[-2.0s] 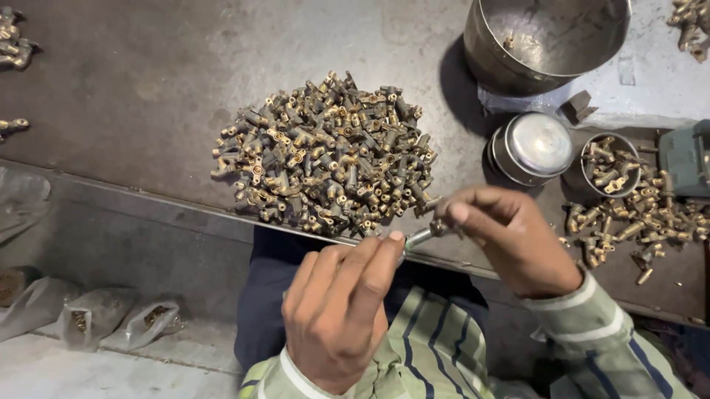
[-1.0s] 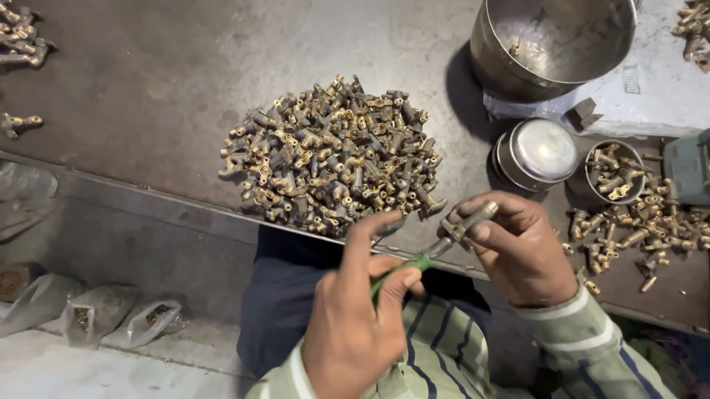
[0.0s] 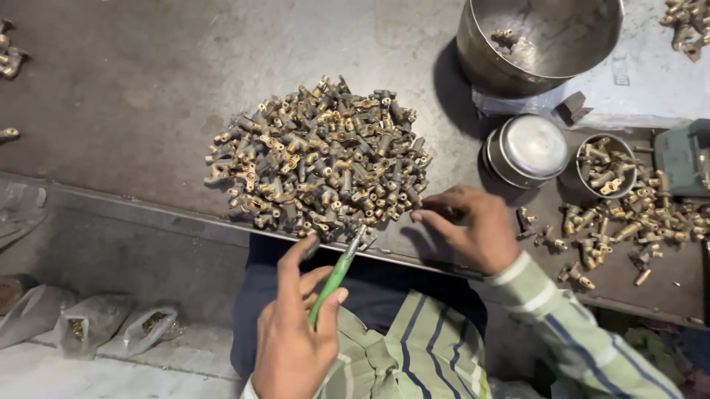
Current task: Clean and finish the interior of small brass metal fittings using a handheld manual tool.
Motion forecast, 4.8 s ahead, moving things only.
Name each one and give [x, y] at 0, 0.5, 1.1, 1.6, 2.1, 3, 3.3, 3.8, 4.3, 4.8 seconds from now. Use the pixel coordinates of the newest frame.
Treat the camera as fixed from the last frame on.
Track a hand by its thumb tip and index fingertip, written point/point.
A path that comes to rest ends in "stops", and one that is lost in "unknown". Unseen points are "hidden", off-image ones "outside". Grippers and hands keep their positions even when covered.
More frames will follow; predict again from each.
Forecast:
green-handled reaming tool: [338, 274] [395, 261] [364, 297] [356, 275] [404, 266] [489, 324] [464, 300] [384, 261] [392, 255] [397, 260]
brass fitting: [427, 211] [437, 219] [390, 254] [392, 240] [435, 289] [503, 288] [492, 270] [478, 199] [455, 215] [455, 220]
left hand: [336, 287]/[306, 234] [390, 277]/[380, 235] [349, 303]/[344, 274] [344, 286]/[328, 254] [399, 280]/[360, 225] [401, 291]/[415, 240] [422, 296]/[391, 218] [360, 275]/[344, 242] [367, 273]/[361, 228] [377, 276]/[376, 244]
right hand: [422, 214]/[428, 199] [448, 237]/[448, 226] [404, 279]/[410, 270] [435, 231]/[427, 208] [432, 254]/[411, 245] [456, 283]/[437, 256] [448, 261]/[431, 243] [506, 182]/[478, 178] [479, 213]/[454, 193] [472, 223]/[461, 207]

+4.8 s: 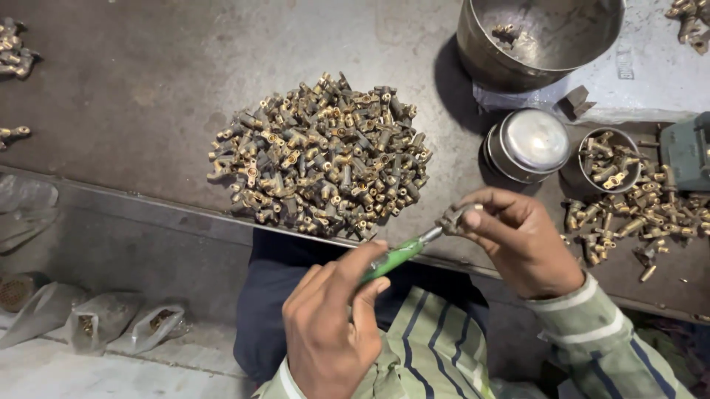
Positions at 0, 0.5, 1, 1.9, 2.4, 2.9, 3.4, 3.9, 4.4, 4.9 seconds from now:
green-handled reaming tool: [397, 256] [410, 265] [413, 258] [405, 261] [403, 271] [391, 258] [359, 252] [352, 254] [402, 248] [365, 285]
brass fitting: [458, 217] [456, 214] [503, 178] [549, 163] [471, 235] [466, 215] [519, 25] hidden hidden hidden
brass fitting: hidden hidden hidden hidden hidden hidden hidden [423, 163] [453, 207] [412, 236]
left hand: [377, 272]/[376, 239] [388, 277]/[381, 242] [394, 274]/[385, 239] [382, 280]/[374, 235] [388, 278]/[374, 230] [377, 274]/[359, 224] [356, 263]/[331, 224] [346, 269]/[323, 230] [394, 266]/[379, 225] [354, 303]/[335, 265]
right hand: [476, 221]/[464, 205] [476, 213]/[465, 199] [525, 176]/[506, 166] [576, 165]/[542, 162] [510, 222]/[484, 210] [486, 215]/[472, 199] [529, 94]/[526, 87] [436, 173]/[438, 161] [460, 223]/[459, 218] [426, 262]/[423, 248]

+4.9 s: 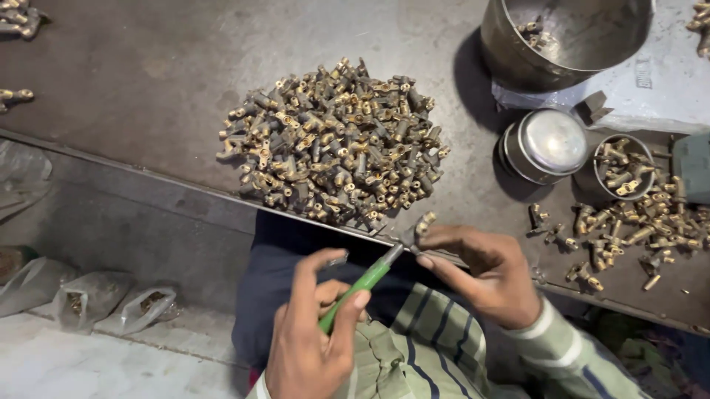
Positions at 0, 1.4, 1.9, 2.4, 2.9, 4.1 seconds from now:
green-handled reaming tool: [369, 279] [489, 283] [512, 311] [513, 305] [391, 231] [426, 246]
brass fitting: [419, 233] hidden hidden hidden [481, 211] [484, 209]
left hand: [358, 296]/[340, 257] [409, 274]/[392, 208] [412, 267]/[441, 211] [416, 271]/[441, 216] [372, 252]/[359, 220] [386, 268]/[383, 232]
right hand: [432, 260]/[431, 246] [477, 250]/[455, 239] [500, 274]/[467, 244] [498, 263]/[460, 239] [477, 212]/[462, 186] [520, 192]/[496, 178]

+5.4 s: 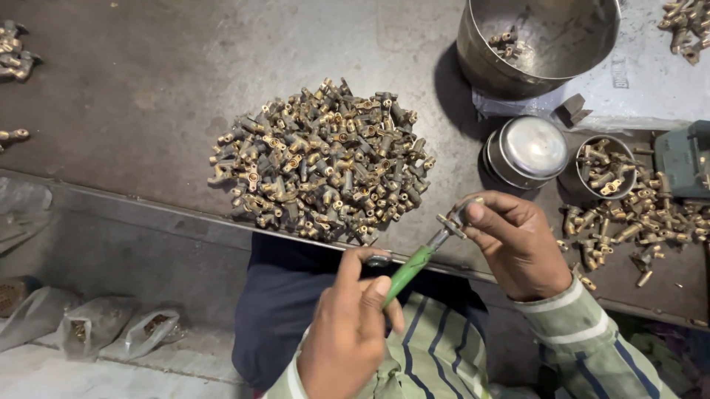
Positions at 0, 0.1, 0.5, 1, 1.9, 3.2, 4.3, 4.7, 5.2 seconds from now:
green-handled reaming tool: [408, 269] [402, 252] [405, 260] [392, 267] [409, 251] [352, 257] [351, 307] [365, 287] [451, 282]
brass fitting: hidden hidden hidden hidden hidden [434, 169] [400, 265] [401, 243] hidden
left hand: [387, 284]/[390, 264] [383, 276]/[374, 235] [393, 275]/[378, 239] [367, 276]/[368, 255] [377, 283]/[386, 245] [343, 269]/[320, 235] [342, 315]/[322, 284] [356, 295]/[338, 260] [410, 292]/[385, 229]
right hand: [476, 212]/[465, 205] [482, 206]/[471, 203] [487, 204]/[466, 193] [474, 222]/[462, 217] [475, 212]/[459, 189] [435, 167]/[438, 148] [444, 235]/[431, 214] [413, 237]/[404, 215] [456, 254]/[439, 237]

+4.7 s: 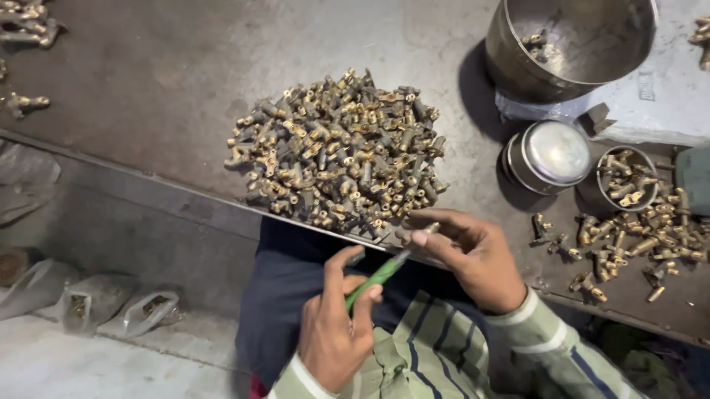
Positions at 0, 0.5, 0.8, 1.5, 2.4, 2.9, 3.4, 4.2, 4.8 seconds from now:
green-handled reaming tool: [378, 277] [467, 278] [516, 311] [513, 312] [434, 240] [421, 243] [418, 256] [433, 254] [431, 242]
brass fitting: [417, 236] hidden hidden hidden [497, 202] [471, 215] [473, 219] [494, 204] [483, 215]
left hand: [369, 284]/[353, 248] [428, 284]/[404, 221] [421, 288]/[425, 226] [443, 288]/[457, 224] [384, 267]/[410, 234] [389, 262]/[387, 228] [391, 265]/[392, 233] [414, 264]/[409, 238] [397, 265]/[413, 249]
right hand: [430, 231]/[422, 208] [475, 250]/[457, 233] [489, 276]/[465, 250] [491, 267]/[457, 244] [530, 186]/[503, 172] [497, 208]/[478, 191] [494, 219]/[480, 208] [520, 195]/[505, 188] [506, 204]/[488, 197]

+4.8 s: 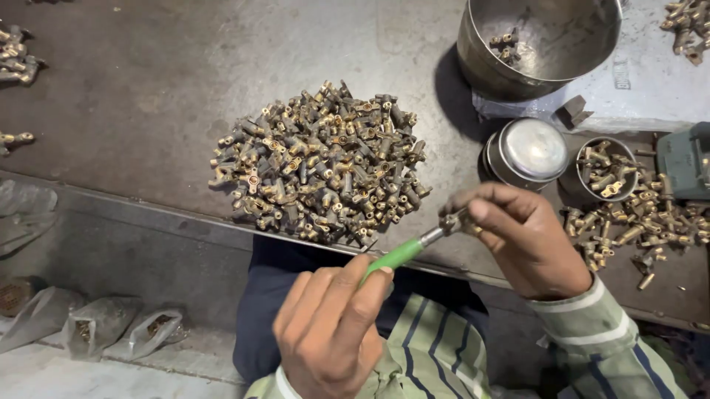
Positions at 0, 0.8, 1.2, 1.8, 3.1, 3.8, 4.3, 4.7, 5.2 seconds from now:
green-handled reaming tool: [398, 255] [400, 278] [379, 277] [380, 256] [367, 285] [391, 284] [481, 300] [498, 327] [489, 313]
brass fitting: [457, 221] [465, 237] [451, 232] outside hidden hidden hidden hidden hidden
brass fitting: hidden hidden hidden hidden [412, 238] [481, 217] hidden hidden hidden
left hand: [368, 279]/[380, 263] [384, 285]/[370, 242] [360, 279]/[344, 238] [364, 271]/[346, 228] [367, 302]/[347, 261] [376, 290]/[374, 255] [389, 300]/[375, 233] [414, 300]/[422, 234] [392, 293]/[419, 239]
right hand: [478, 209]/[460, 203] [524, 229]/[521, 235] [474, 231]/[460, 218] [651, 35]/[641, 29] [424, 261]/[418, 243] [490, 196]/[467, 183] [466, 267]/[443, 243] [472, 286]/[443, 259] [474, 273]/[439, 252]

